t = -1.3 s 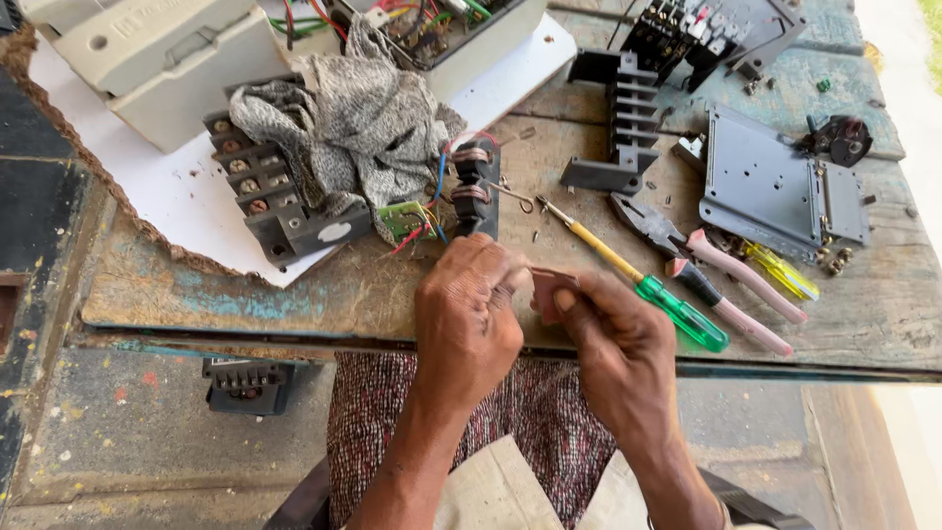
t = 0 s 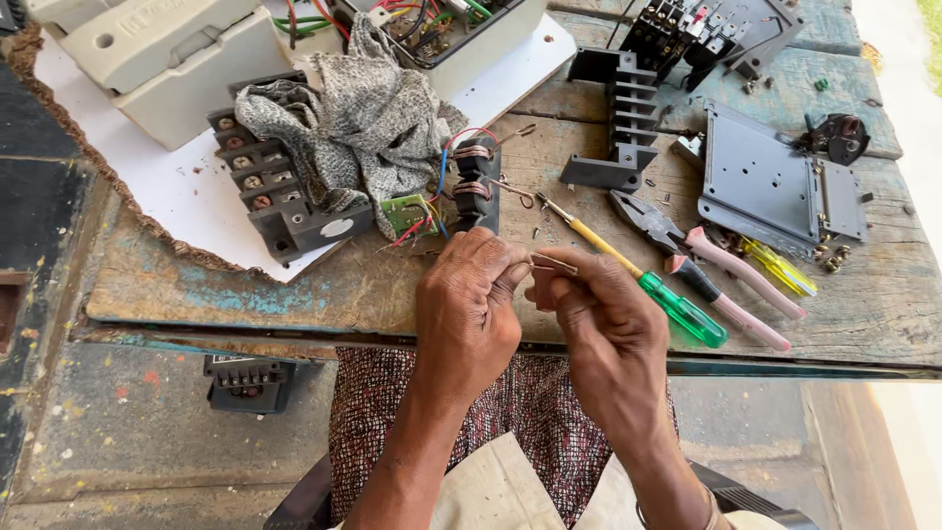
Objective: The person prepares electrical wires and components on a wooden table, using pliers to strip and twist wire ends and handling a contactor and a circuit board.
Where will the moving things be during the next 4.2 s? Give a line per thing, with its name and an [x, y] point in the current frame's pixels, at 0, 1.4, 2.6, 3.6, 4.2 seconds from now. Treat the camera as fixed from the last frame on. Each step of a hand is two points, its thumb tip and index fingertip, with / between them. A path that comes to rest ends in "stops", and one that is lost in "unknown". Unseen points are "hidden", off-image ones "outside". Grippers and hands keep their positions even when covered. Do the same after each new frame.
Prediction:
reddish sandpaper piece: [548, 286] [552, 291] [572, 290] hidden hidden
right hand: [559, 286]/[545, 260] [568, 287]/[551, 264] [577, 282]/[562, 263] [574, 294]/[541, 273] [580, 271]/[551, 257]

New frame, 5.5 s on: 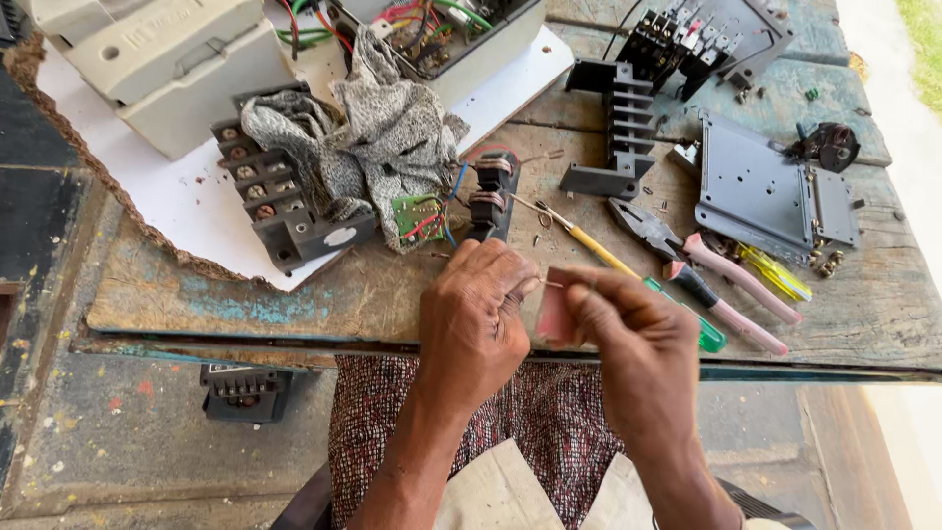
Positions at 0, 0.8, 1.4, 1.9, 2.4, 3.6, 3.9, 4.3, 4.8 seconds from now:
reddish sandpaper piece: [555, 311] [560, 313] [556, 307] hidden hidden [586, 317] stops
pink-handled pliers: [681, 258] [681, 258] [681, 258] [681, 258] [681, 258] [681, 258] [681, 258] [677, 258] [783, 222]
black coil component with copper wires: [492, 199] [491, 201] [494, 202] [496, 203] [498, 204] [508, 219] [501, 215] [499, 209] [491, 200]
left hand: [518, 281]/[529, 272] [525, 279]/[527, 275] [514, 285]/[525, 274] [518, 285]/[528, 278] [507, 291]/[528, 277] [505, 320]/[531, 300] [517, 312]/[543, 279] [507, 261]/[528, 218] [518, 277]/[539, 237]
right hand: [574, 292]/[563, 270] [580, 304]/[567, 286] [576, 308]/[553, 286] [601, 340]/[548, 293] [609, 352]/[561, 302] [628, 291]/[629, 255] [706, 281]/[734, 238] [689, 298]/[699, 240] [821, 249]/[770, 251]

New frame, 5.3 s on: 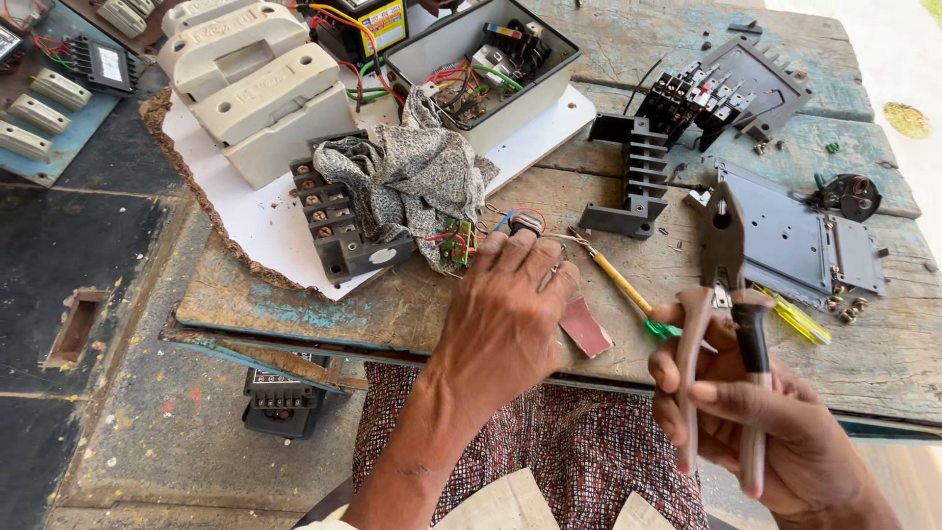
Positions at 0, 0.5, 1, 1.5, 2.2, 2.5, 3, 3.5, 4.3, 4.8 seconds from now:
pink-handled pliers: [724, 302] [620, 370] [637, 329] [638, 320] [637, 305] [638, 311] [665, 303] [684, 272] [688, 282] [681, 288]
black coil component with copper wires: [523, 230] [518, 234] [528, 277] [541, 293] [545, 293] [550, 295] [548, 296] [540, 306] [543, 292] [534, 300]
small green circuit board: [458, 240] hidden hidden hidden hidden hidden hidden hidden [485, 328] [473, 323]
left hand: [541, 307]/[559, 269] [521, 258]/[529, 255] [497, 247]/[519, 234] [540, 239]/[537, 244] [544, 226]/[530, 241] [547, 231]/[537, 243] [556, 238]/[556, 240] [553, 244]/[551, 250] [554, 216]/[556, 237] [551, 229]/[564, 230]
right hand: [701, 393]/[665, 317] [650, 453]/[630, 421] [668, 405]/[656, 333] [674, 388]/[650, 306] [665, 375]/[659, 288] [649, 358]/[655, 308] [668, 337]/[682, 315] [725, 300]/[715, 253] [687, 322]/[690, 271] [681, 329]/[671, 274]

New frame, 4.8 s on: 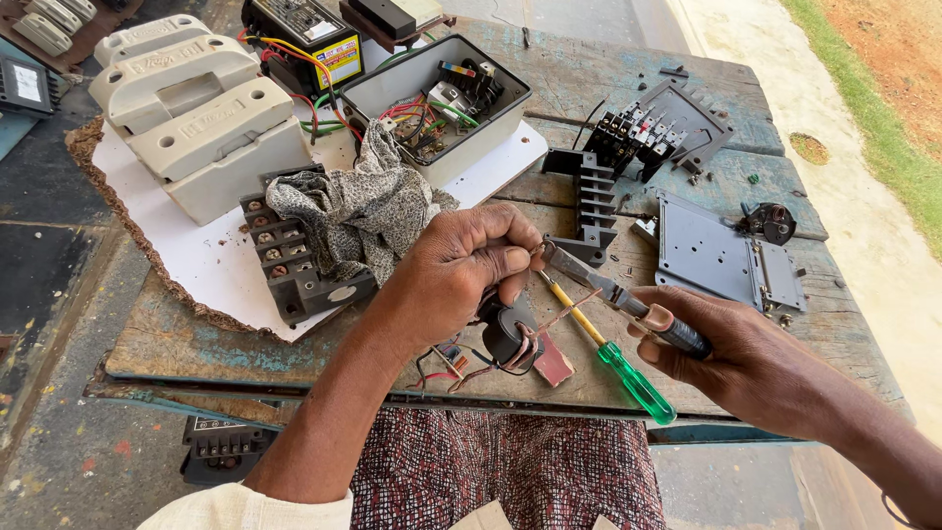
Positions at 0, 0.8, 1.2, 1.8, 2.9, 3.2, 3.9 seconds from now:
pink-handled pliers: [642, 311] [651, 316] [682, 271] [658, 266] [650, 281] [653, 288] [649, 300]
black coil component with copper wires: [508, 330] [484, 327] [498, 330] [521, 341] [515, 343] [516, 341] [524, 352]
small green circuit board: [447, 355] [441, 352] [438, 350] [459, 366] [459, 367] [458, 365] [470, 365]
left hand: [522, 260]/[534, 260] [527, 263]/[532, 267] [527, 252]/[538, 258] [549, 254]/[564, 269] [552, 254]/[566, 264] [555, 255]/[566, 268] [559, 263]/[569, 286]
right hand: [645, 351]/[632, 298] [682, 373]/[665, 370] [679, 309]/[688, 229] [679, 307]/[697, 220] [652, 306]/[653, 248] [642, 313]/[653, 287] [640, 337]/[635, 265]

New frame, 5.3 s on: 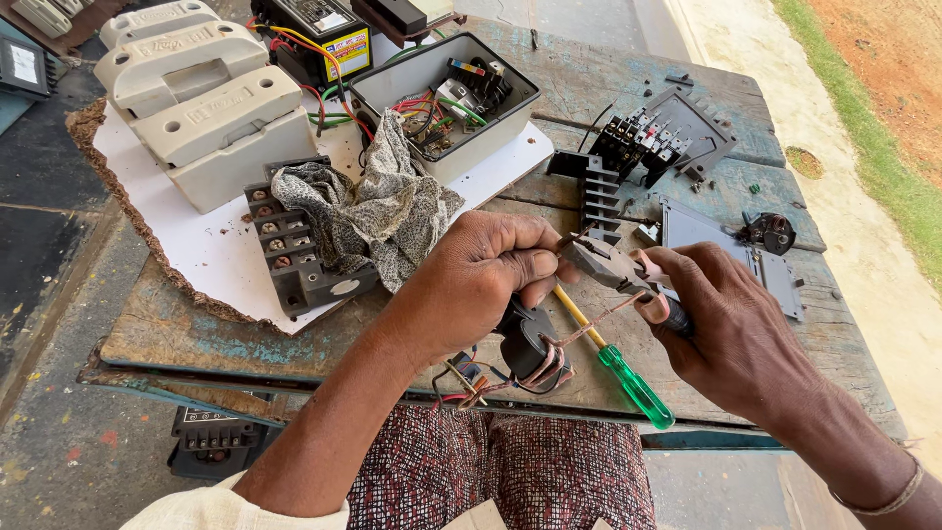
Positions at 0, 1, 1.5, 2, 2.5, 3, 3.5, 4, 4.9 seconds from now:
pink-handled pliers: [640, 286] [660, 296] [654, 303] [646, 306] [641, 299] [633, 300] [637, 297] [643, 288] [668, 323]
black coil component with copper wires: [527, 340] [530, 353] [528, 355] [524, 342] [527, 349] [521, 340] [523, 343] [519, 343] [501, 336]
left hand: [550, 263]/[569, 278] [555, 270]/[576, 259] [561, 269]/[582, 285] [550, 264]/[566, 278] [549, 270]/[563, 289] [543, 261]/[557, 267] [546, 262]/[569, 269] [543, 268]/[579, 254] [506, 292]/[533, 281]
right hand: [644, 309]/[645, 249] [653, 318]/[649, 271] [635, 335]/[641, 279] [630, 343]/[638, 319] [640, 322]/[640, 269] [630, 313]/[635, 274] [625, 316]/[634, 294] [635, 315]/[639, 281] [672, 350]/[681, 318]

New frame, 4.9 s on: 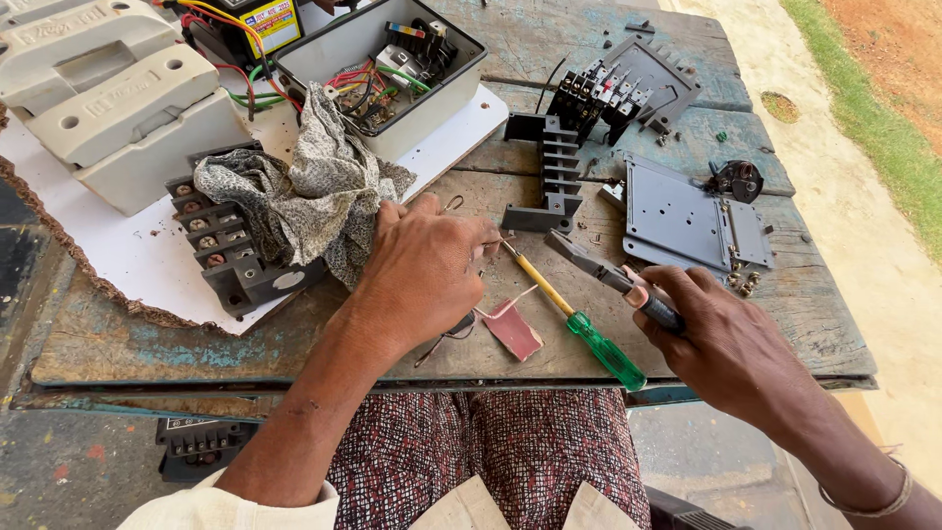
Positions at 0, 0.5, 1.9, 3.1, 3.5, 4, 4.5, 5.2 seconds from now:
reddish sandpaper piece: [514, 331] [514, 331] [483, 246] [473, 235] [476, 240] [474, 246] [472, 240] [467, 248]
pink-handled pliers: [626, 286] [599, 283] [598, 305] stops
left hand: [459, 270]/[489, 255] [461, 255]/[474, 265] [459, 265]/[466, 256] [455, 275]/[467, 263] [460, 269]/[468, 258] [458, 269]/[471, 248] [450, 268]/[461, 260] [452, 268]/[462, 242]
right hand: [635, 312]/[644, 278] [613, 325]/[632, 277] [489, 233]/[491, 234] [482, 233]/[498, 233] [479, 234]/[491, 228] [476, 238]/[494, 238] [480, 229]/[493, 227] [472, 230]/[489, 230]

